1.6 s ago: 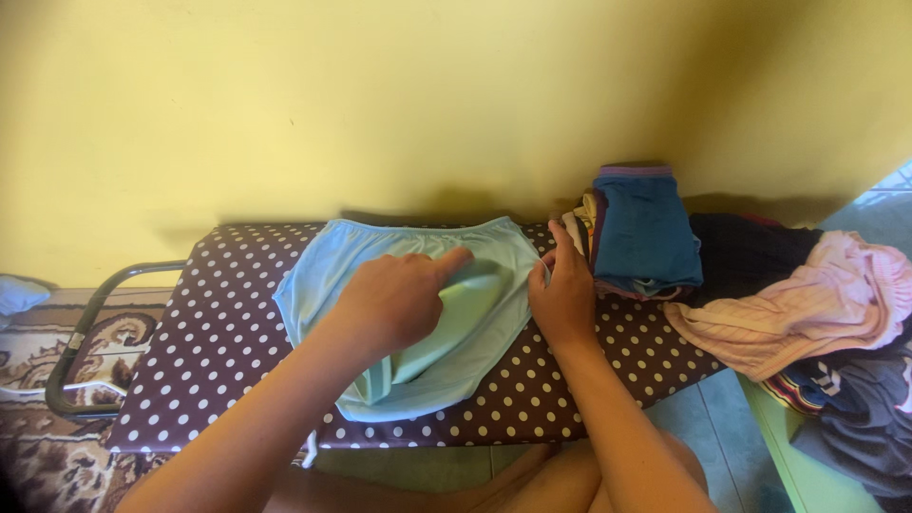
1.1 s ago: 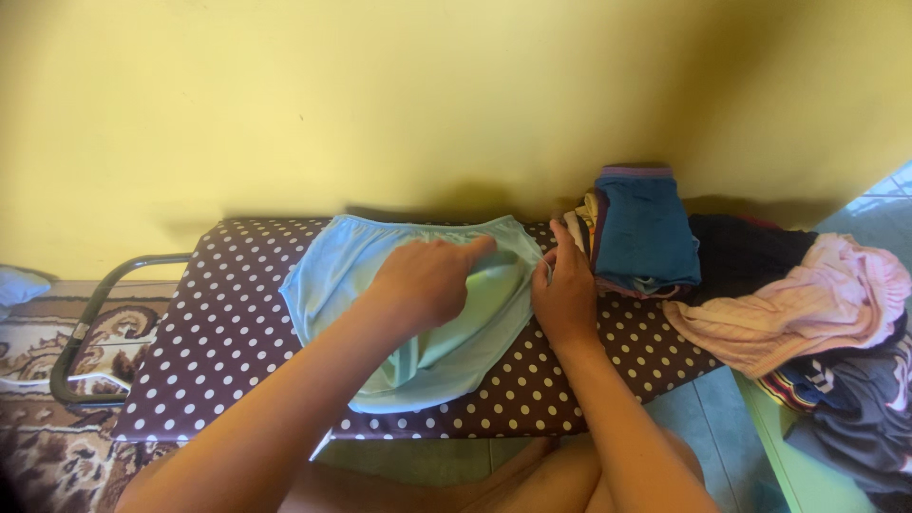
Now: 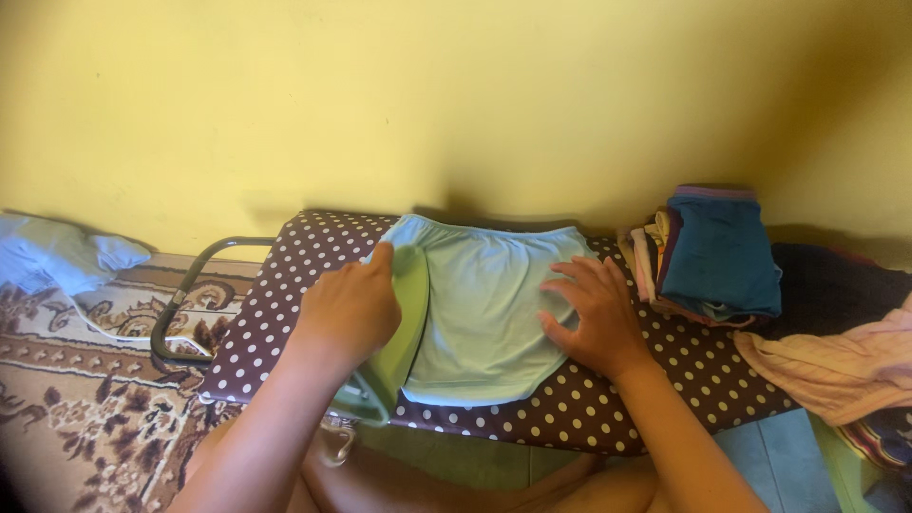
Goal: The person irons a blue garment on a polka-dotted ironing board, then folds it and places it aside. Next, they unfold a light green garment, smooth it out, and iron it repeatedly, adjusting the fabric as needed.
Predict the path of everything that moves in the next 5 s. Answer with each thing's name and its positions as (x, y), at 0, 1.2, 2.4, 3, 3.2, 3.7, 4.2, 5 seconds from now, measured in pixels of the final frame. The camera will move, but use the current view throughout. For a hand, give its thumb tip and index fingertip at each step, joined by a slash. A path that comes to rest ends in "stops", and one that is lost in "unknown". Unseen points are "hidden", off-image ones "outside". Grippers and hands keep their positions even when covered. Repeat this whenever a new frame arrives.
green clothes iron: (379, 331) (373, 343) (388, 338) (391, 323) (398, 292) (403, 311) (413, 314) (439, 301)
left hand: (369, 293)/(375, 266) (363, 303)/(363, 272) (379, 306)/(378, 277) (386, 287)/(384, 266) (392, 250)/(389, 230) (396, 277)/(396, 235) (416, 288)/(432, 245) (435, 265)/(450, 232)

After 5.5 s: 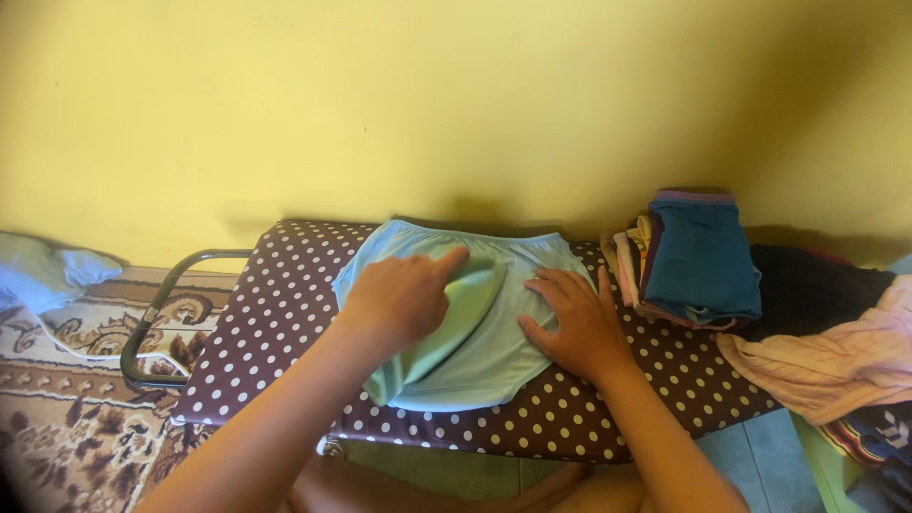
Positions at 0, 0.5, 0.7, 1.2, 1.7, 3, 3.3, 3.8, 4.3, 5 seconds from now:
green clothes iron: (430, 316) (422, 327) (441, 306) (452, 316) (458, 330) (329, 304) (303, 336) (368, 302) (362, 317) (346, 317)
left hand: (428, 291)/(452, 264) (423, 308)/(461, 268) (436, 270)/(464, 233) (450, 289)/(493, 260) (458, 312)/(502, 279) (332, 266)/(333, 210) (306, 295)/(307, 245) (358, 266)/(359, 239) (356, 277)/(352, 253) (330, 282)/(334, 247)
right hand: (522, 322)/(529, 282) (531, 318)/(535, 275) (540, 316)/(540, 271) (542, 313)/(550, 257) (566, 296)/(573, 246) (556, 298)/(568, 250) (497, 322)/(499, 284) (452, 350)/(463, 302) stops

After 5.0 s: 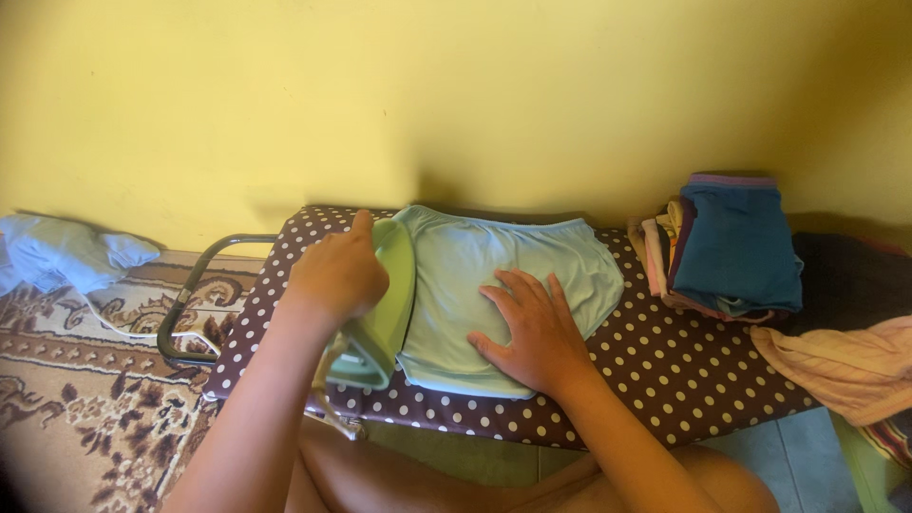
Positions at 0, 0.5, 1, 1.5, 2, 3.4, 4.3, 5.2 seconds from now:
green clothes iron: (370, 302) (381, 357) (379, 326) (390, 282) (392, 282) (379, 294) (390, 323) (434, 296)
left hand: (354, 268)/(359, 232) (372, 320)/(373, 280) (370, 293)/(368, 260) (382, 239)/(379, 213) (384, 240)/(377, 219) (368, 256)/(360, 220) (384, 284)/(379, 259) (433, 268)/(462, 236)
right hand: (475, 339)/(488, 289) (475, 340)/(489, 289) (475, 340)/(490, 290) (475, 340)/(489, 289) (474, 340)/(489, 288) (476, 341)/(492, 289) (477, 335)/(492, 287) (547, 325)/(549, 289)

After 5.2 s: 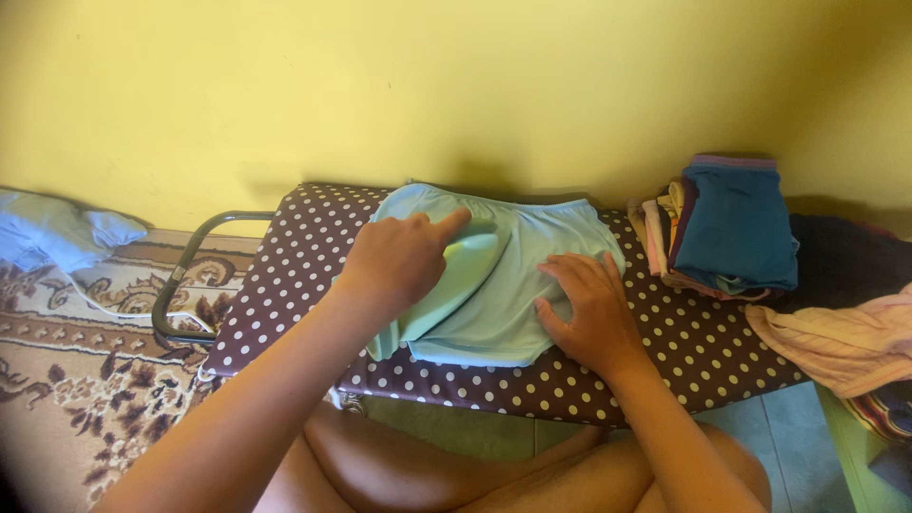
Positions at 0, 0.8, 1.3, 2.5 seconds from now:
green clothes iron: (430, 274) (449, 296) (453, 292) (470, 288)
left hand: (430, 245)/(459, 214) (453, 269)/(492, 243) (453, 281)/(500, 240) (472, 270)/(516, 234)
right hand: (542, 303)/(544, 268) (584, 290)/(588, 250) (569, 339)/(571, 332) (590, 293)/(628, 258)

